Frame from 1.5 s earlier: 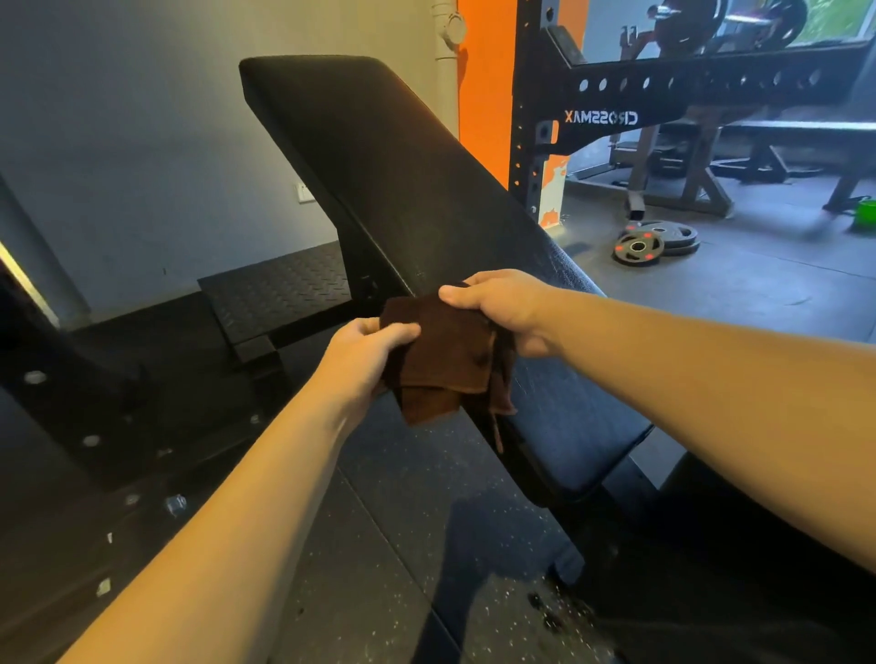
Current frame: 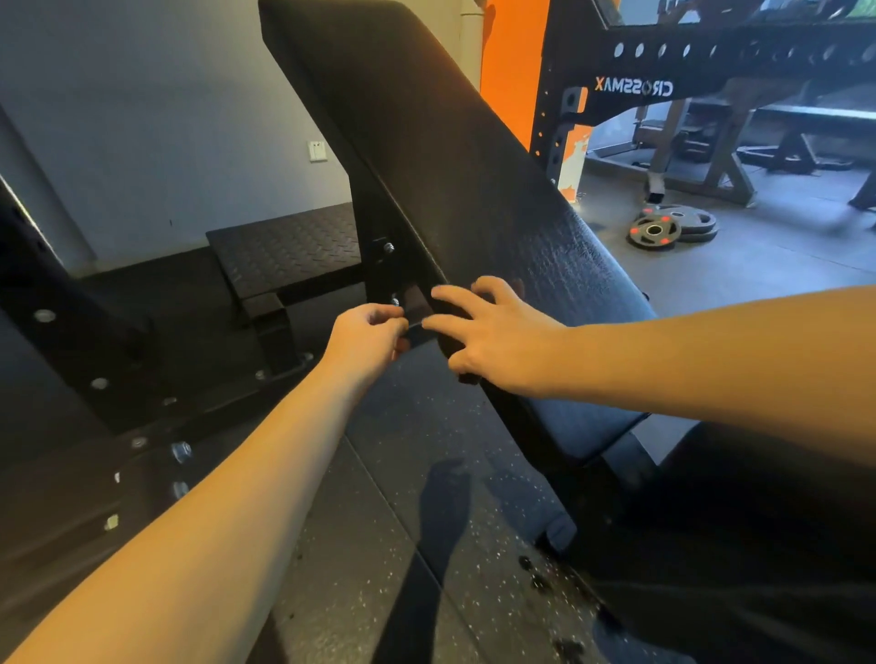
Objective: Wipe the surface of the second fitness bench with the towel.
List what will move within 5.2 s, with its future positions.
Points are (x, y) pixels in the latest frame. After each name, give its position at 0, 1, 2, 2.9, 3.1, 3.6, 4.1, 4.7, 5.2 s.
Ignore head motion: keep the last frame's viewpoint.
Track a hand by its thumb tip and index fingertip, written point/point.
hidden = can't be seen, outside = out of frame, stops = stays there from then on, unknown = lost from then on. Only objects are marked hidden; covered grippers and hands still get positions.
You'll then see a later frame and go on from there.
dark brown towel: (445, 326) (529, 401) (494, 283) (519, 454) (450, 383) (533, 410) (544, 423) (511, 307) (507, 346)
left hand: (403, 321)/(406, 311) (428, 304)/(429, 288) (415, 312)/(419, 292) (416, 302)/(419, 287) (416, 304)/(418, 288) (430, 308)/(430, 289) (429, 306)/(424, 286) (428, 286)/(404, 259) (440, 297)/(421, 269)
right hand: (484, 370)/(452, 366) (539, 508)/(535, 488) (479, 366)/(469, 352) (551, 474)/(520, 479) (499, 400)/(478, 391) (554, 513)/(545, 494) (577, 534)/(580, 519) (522, 314)/(499, 303) (506, 376)/(497, 347)

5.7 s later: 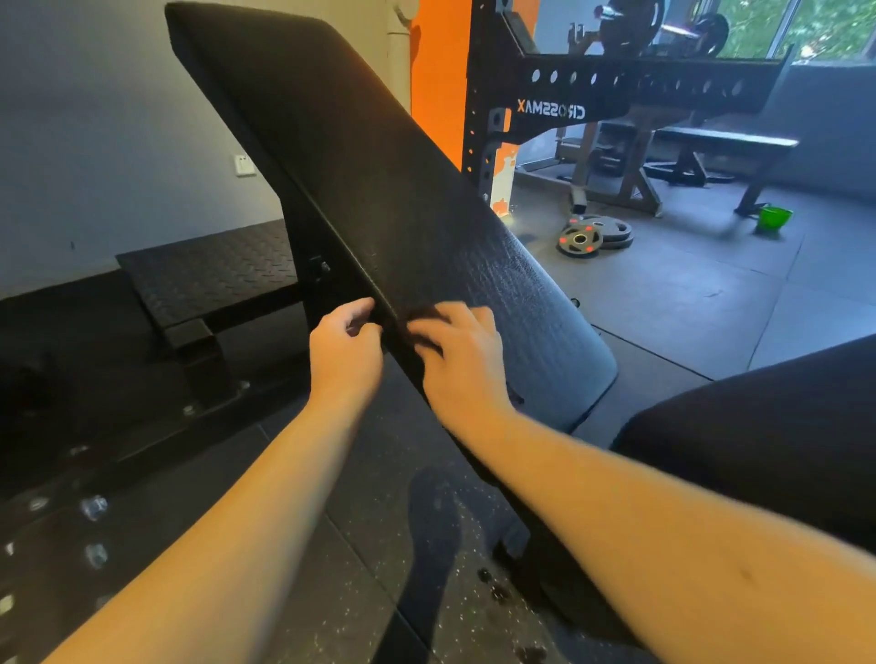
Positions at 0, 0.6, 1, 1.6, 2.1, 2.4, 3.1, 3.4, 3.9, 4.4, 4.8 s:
dark brown towel: (422, 324) (417, 324) (416, 325) (473, 371) (505, 295) outside hidden hidden hidden outside outside
left hand: (370, 326)/(371, 296) (373, 326)/(373, 296) (385, 313)/(376, 293) (398, 310)/(373, 301) (459, 222)/(471, 244) outside unknown
right hand: (425, 343)/(412, 327) (425, 341)/(408, 324) (418, 333)/(403, 316) (469, 397)/(467, 367) (549, 248)/(533, 263) outside unknown

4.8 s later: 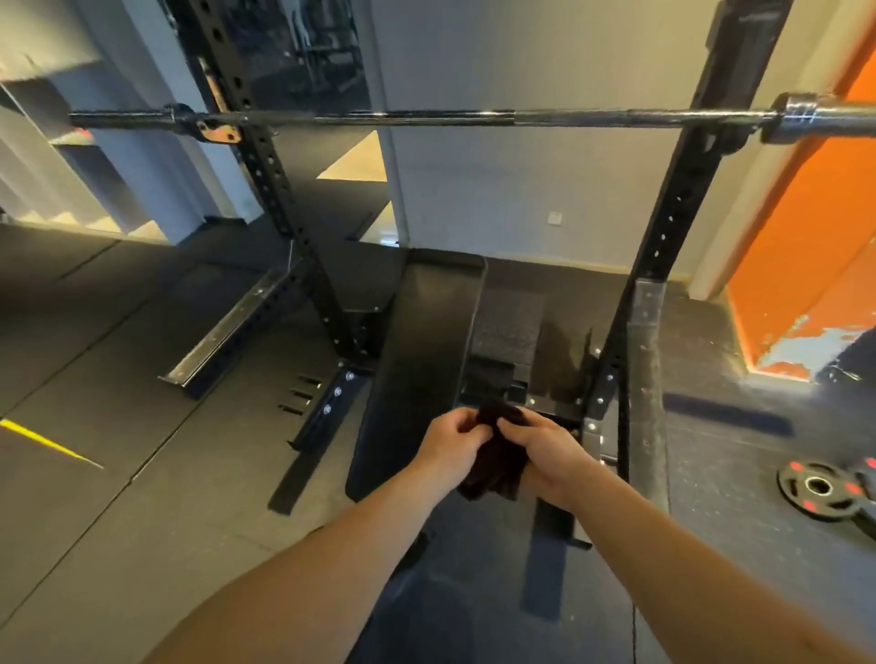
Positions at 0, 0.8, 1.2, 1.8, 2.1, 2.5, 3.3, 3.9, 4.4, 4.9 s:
dark brown towel: (495, 452) (467, 299) (441, 239) (409, 247) (432, 245) (426, 244) (452, 245) (456, 247) (440, 245) (437, 245)
left hand: (488, 426)/(495, 426) (457, 290)/(457, 289) (428, 275)/(421, 270) (424, 276)/(407, 257) (423, 276)/(408, 257) (423, 276)/(407, 257) (422, 278)/(407, 258) (422, 280)/(407, 258) (423, 276)/(407, 257) (457, 284)/(437, 265)
right hand: (504, 425)/(488, 416) (464, 285)/(460, 285) (449, 246)/(439, 239) (408, 248)/(408, 250) (434, 246)/(433, 249) (426, 245)/(425, 249) (450, 246)/(449, 253) (454, 248)/(454, 255) (439, 245)/(438, 252) (436, 246)/(436, 250)

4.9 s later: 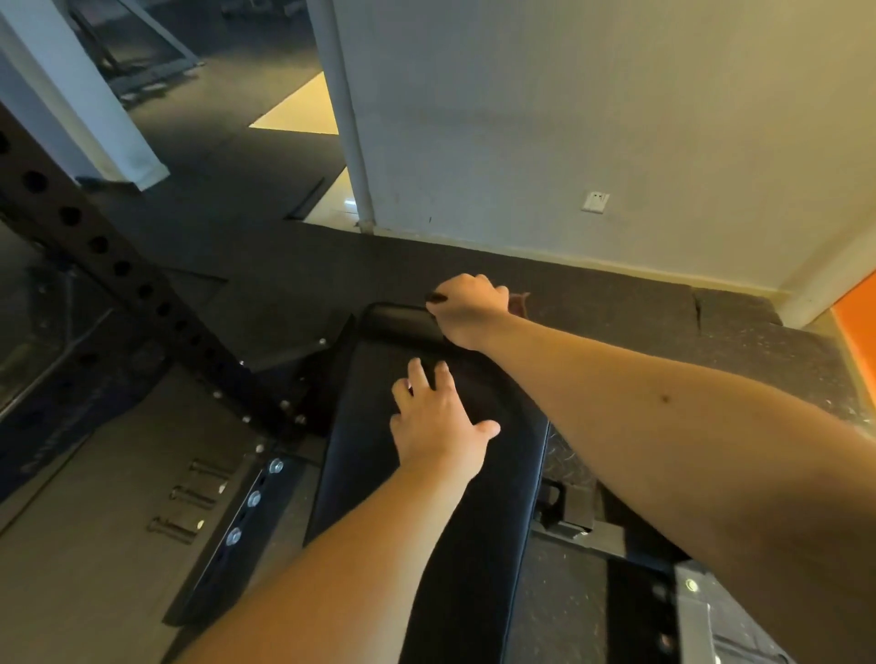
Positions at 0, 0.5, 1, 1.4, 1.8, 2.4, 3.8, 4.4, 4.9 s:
dark brown towel: (438, 297) (502, 308) (569, 348) (569, 346) (571, 383) (575, 369) (579, 392) (578, 393) (486, 410)
left hand: (492, 415)/(438, 355) (486, 425)/(439, 357) (490, 430)/(452, 363) (516, 444)/(475, 366) (514, 443)/(475, 368) (512, 442)/(474, 368) (517, 473)/(485, 390) (510, 466)/(486, 404) (426, 481)/(408, 431)
right hand: (435, 302)/(434, 309) (495, 309)/(490, 322) (567, 374)/(570, 341) (574, 365)/(571, 335) (580, 392)/(572, 362) (582, 386)/(575, 353) (576, 391)/(570, 371) (569, 395)/(565, 382) (455, 435)/(441, 416)

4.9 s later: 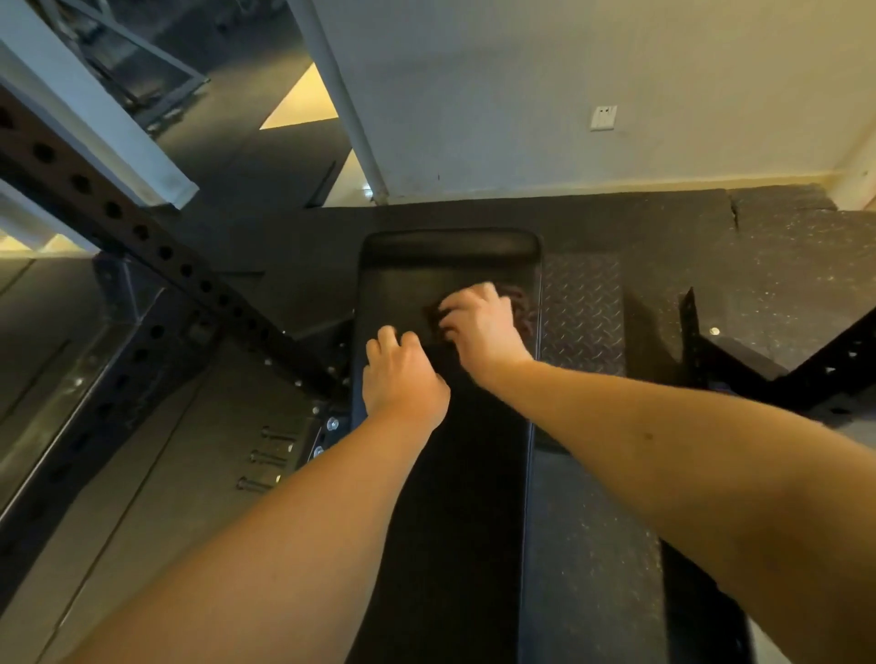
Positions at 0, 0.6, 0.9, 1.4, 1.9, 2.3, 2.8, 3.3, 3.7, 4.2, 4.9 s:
dark brown towel: (479, 308) (490, 302) (549, 326) (550, 304) (556, 309) (546, 427) (544, 397) (545, 413) (549, 394) (584, 481) (564, 444)
left hand: (430, 371)/(409, 333) (452, 369)/(433, 337) (485, 371)/(469, 336) (498, 384)/(487, 348) (505, 382)/(493, 345) (510, 394)/(497, 353) (508, 424)/(495, 380) (514, 462)/(501, 417) (513, 459)/(503, 417) (573, 451)/(564, 444) (559, 447)/(553, 437)
right hand: (454, 333)/(440, 320) (505, 317)/(485, 277) (555, 340)/(553, 316) (548, 304)/(547, 289) (559, 309)/(554, 291) (551, 410)/(540, 403) (545, 413)/(542, 389) (542, 429)/(541, 408) (553, 392)/(543, 375) (589, 438)/(571, 448) (576, 436)/(571, 421)

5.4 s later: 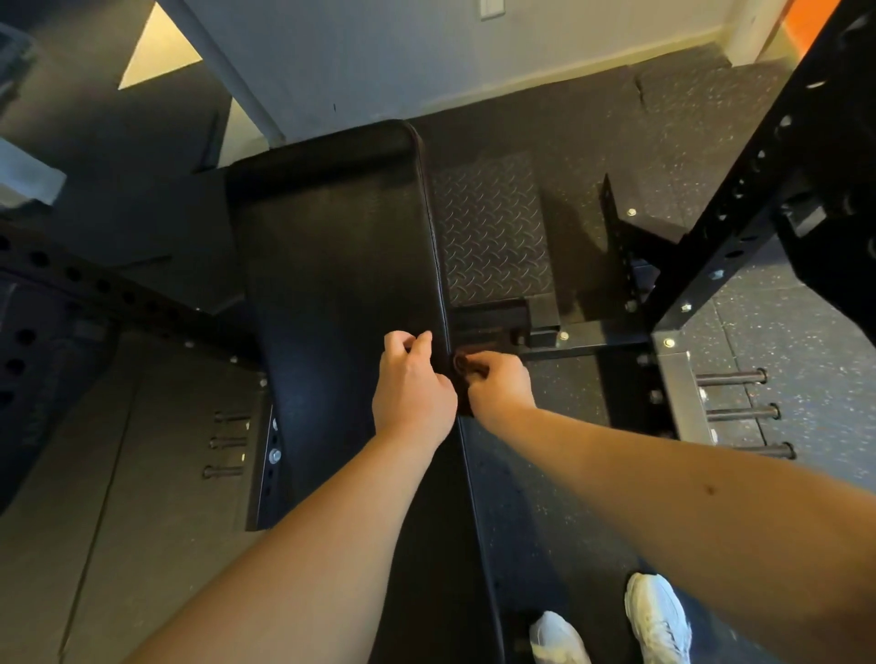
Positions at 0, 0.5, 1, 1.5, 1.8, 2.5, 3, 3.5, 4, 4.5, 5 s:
dark brown towel: (468, 367) (465, 335) (459, 312) (463, 322) (472, 401) (474, 417) (469, 381) (485, 472) (481, 484) (478, 478) (479, 468)
left hand: (432, 367)/(421, 321) (425, 371)/(417, 325) (425, 379)/(413, 331) (422, 398)/(408, 349) (430, 403)/(413, 351) (425, 433)/(407, 376) (431, 457)/(410, 407) (436, 500)/(423, 442) (438, 521)/(422, 464) (452, 531)/(434, 474) (456, 551)/(443, 501)
right hand: (472, 374)/(463, 352) (473, 352)/(462, 329) (466, 325)/(457, 297) (474, 333)/(464, 307) (485, 411)/(470, 387) (484, 430)/(475, 403) (467, 397)/(472, 370) (486, 488)/(478, 472) (487, 504)/(485, 469) (483, 500)/(478, 468) (487, 479)/(479, 450)

